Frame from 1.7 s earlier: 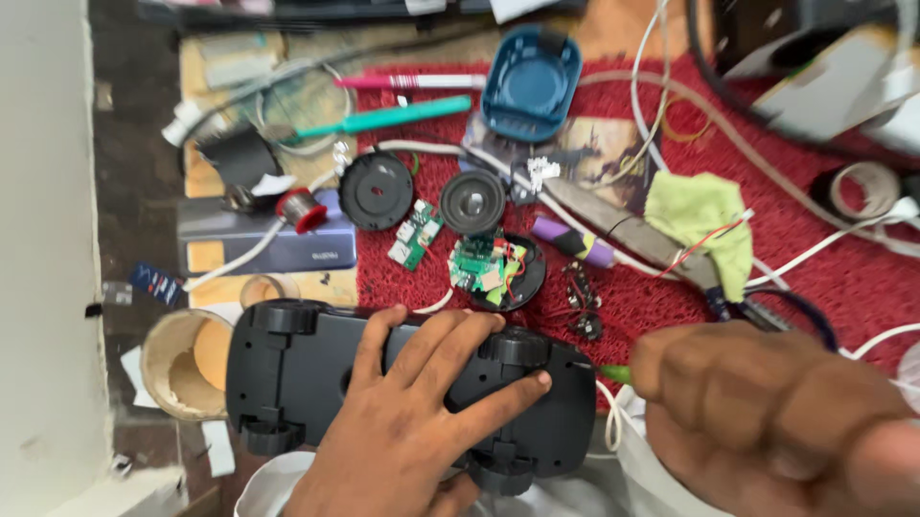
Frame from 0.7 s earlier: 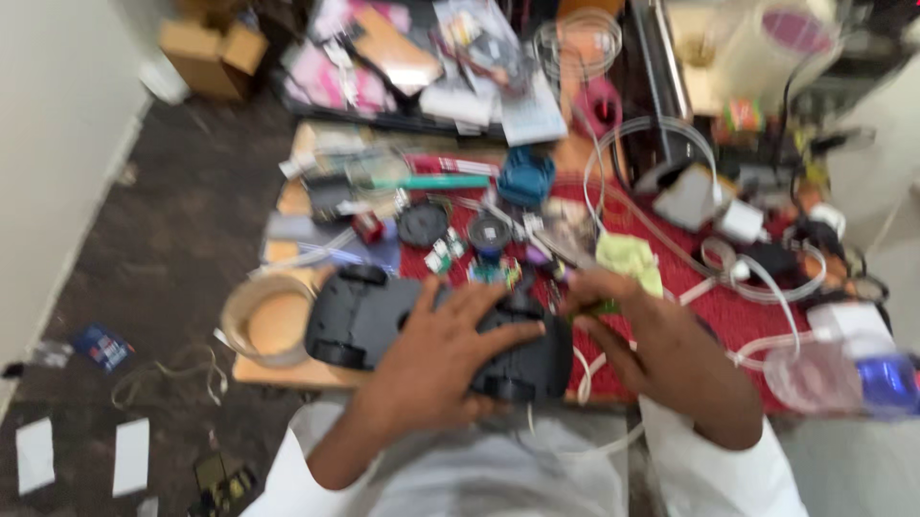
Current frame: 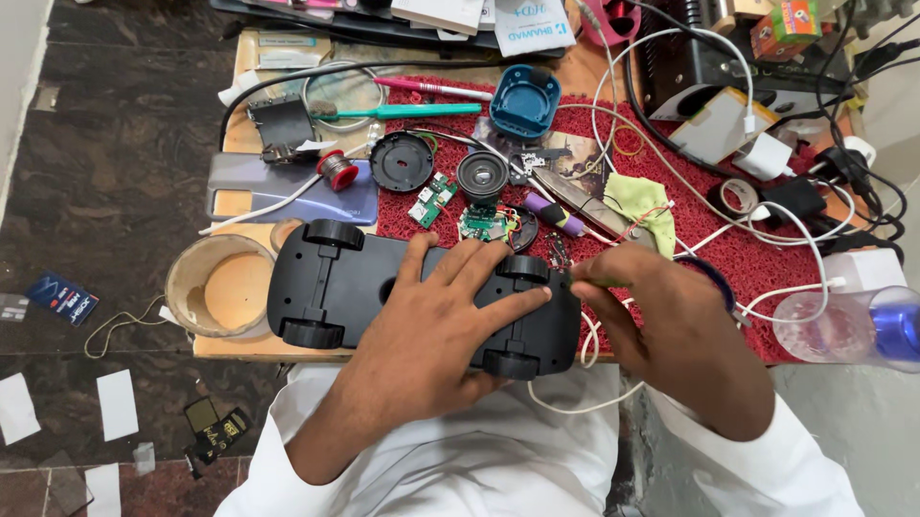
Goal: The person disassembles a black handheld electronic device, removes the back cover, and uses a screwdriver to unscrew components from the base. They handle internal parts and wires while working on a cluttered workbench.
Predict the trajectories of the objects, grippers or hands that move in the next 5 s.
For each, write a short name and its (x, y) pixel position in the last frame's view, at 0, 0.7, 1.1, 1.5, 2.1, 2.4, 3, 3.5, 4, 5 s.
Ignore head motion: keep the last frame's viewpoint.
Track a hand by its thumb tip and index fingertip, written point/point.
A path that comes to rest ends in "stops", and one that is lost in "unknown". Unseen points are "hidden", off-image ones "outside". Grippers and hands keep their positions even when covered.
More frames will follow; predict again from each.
black toy car: (424, 300) (424, 293) (427, 294) (428, 293) (427, 293) (430, 296) (432, 297) (431, 296) (435, 297) (460, 292)
green screwdriver: (607, 293) (594, 271) (615, 276) (615, 275) (613, 278) (605, 283) (614, 281) (615, 277) (624, 279) (647, 270)
left hand: (492, 382)/(542, 290) (490, 377)/(543, 285) (492, 380)/(545, 285) (489, 380)/(545, 285) (488, 379)/(546, 285) (491, 378)/(546, 288) (495, 381)/(550, 290) (496, 381)/(550, 290) (498, 380)/(552, 289) (520, 375)/(562, 287)
right hand: (575, 295)/(597, 265) (584, 289)/(617, 262) (568, 276)/(625, 253) (580, 279)/(624, 256) (572, 270)/(621, 252) (594, 293)/(618, 266) (600, 288)/(621, 261) (593, 293)/(616, 246) (594, 286)/(627, 254) (614, 282)/(654, 261)

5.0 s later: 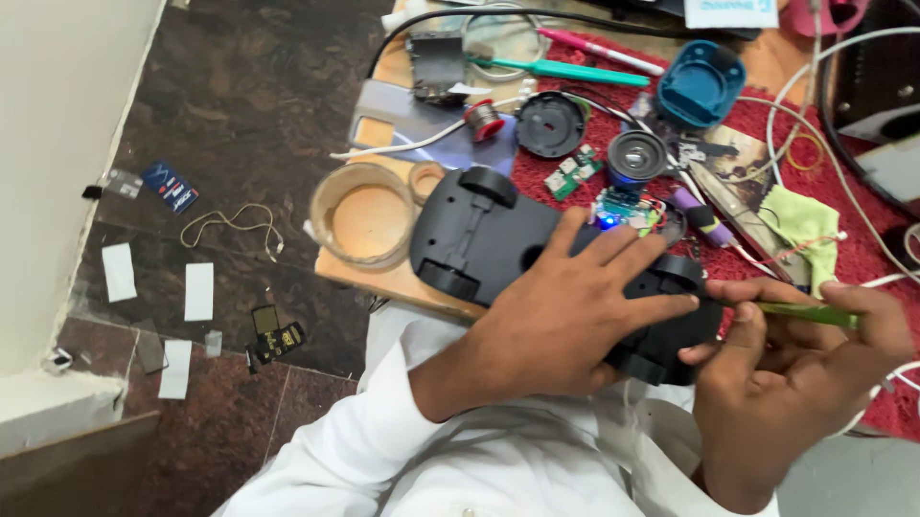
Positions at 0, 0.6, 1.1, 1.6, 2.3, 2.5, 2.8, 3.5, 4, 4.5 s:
black toy car: (566, 276) (525, 264) (536, 217) (553, 219) (544, 235) (540, 239) (536, 249) (549, 238) (560, 228) (546, 235)
green screwdriver: (798, 310) (639, 206) (585, 220) (655, 267) (521, 253) (493, 264) (471, 259) (625, 289) (547, 267) (483, 247)
left hand: (606, 377)/(688, 301) (504, 340)/(486, 318) (446, 241)/(429, 202) (454, 281)/(441, 224) (451, 291)/(440, 232) (450, 292)/(437, 235) (442, 290)/(431, 234) (442, 287)/(448, 233) (445, 276)/(451, 231) (455, 285)/(450, 228)
right hand: (745, 313)/(815, 304) (632, 216)/(620, 196) (585, 228)/(582, 216) (662, 261)/(638, 257) (513, 261)/(487, 237) (499, 280)/(500, 250) (484, 275)/(479, 251) (631, 282)/(607, 285) (580, 268)/(543, 265) (489, 255)/(505, 236)

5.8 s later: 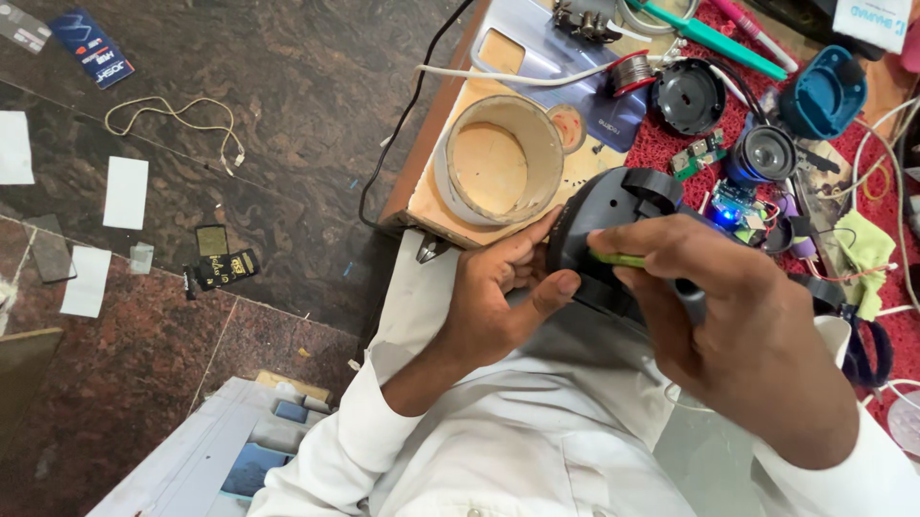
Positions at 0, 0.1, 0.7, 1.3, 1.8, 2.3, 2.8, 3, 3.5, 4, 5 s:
black toy car: (697, 280) (698, 283) (701, 288) (705, 290) (703, 290) (703, 294) (702, 303) (699, 295) (696, 292) (705, 301) (687, 316)
green screwdriver: (627, 260) (643, 256) (656, 258) (630, 260) (629, 265) (614, 269) (610, 274) (604, 262) (610, 266) (615, 266) (890, 481)
left hand: (574, 282)/(562, 205) (573, 283)/(563, 206) (573, 285)/(565, 207) (573, 281)/(567, 207) (572, 280)/(567, 210) (573, 282)/(568, 209) (566, 281)/(567, 212) (563, 281)/(565, 213) (561, 277)/(561, 213) (558, 276)/(559, 214) (606, 301)/(577, 203)
right hand: (626, 274)/(658, 255) (615, 267)/(659, 255) (602, 267)/(670, 231) (623, 274)/(678, 252) (631, 273)/(677, 259) (628, 278)/(659, 253) (614, 273)/(648, 265) (643, 278)/(640, 254) (621, 265)/(646, 256) (620, 259)/(649, 259) outside/(907, 492)

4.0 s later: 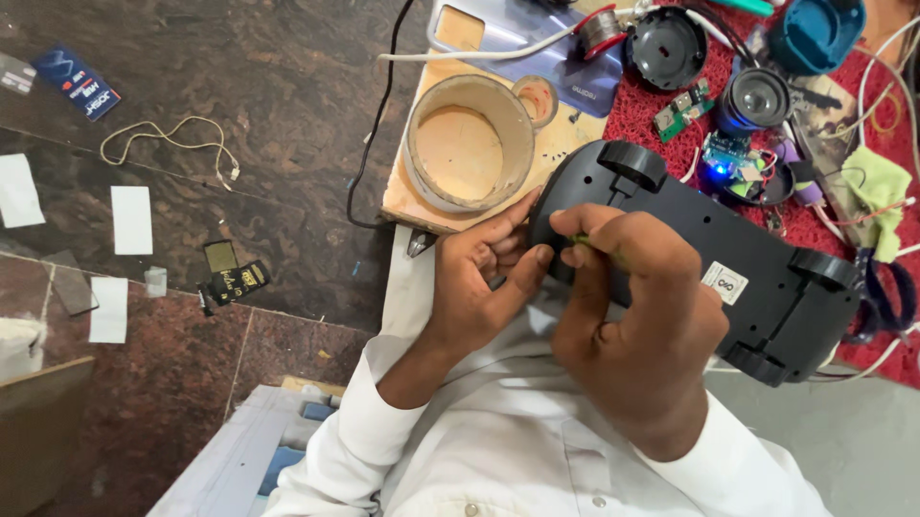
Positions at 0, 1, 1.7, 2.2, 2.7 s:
black toy car: (696, 261) (680, 279) (637, 279) (652, 268) (650, 276)
green screwdriver: (584, 241) (913, 425) (879, 421) (858, 425) (847, 436)
left hand: (541, 255)/(536, 191) (590, 275)/(551, 177) (591, 276)/(544, 188) (603, 265)/(558, 171) (596, 264)/(549, 180)
right hand: (590, 233)/(614, 231) outside (845, 422)/outside (819, 420)/(883, 398) (826, 450)/(895, 422)

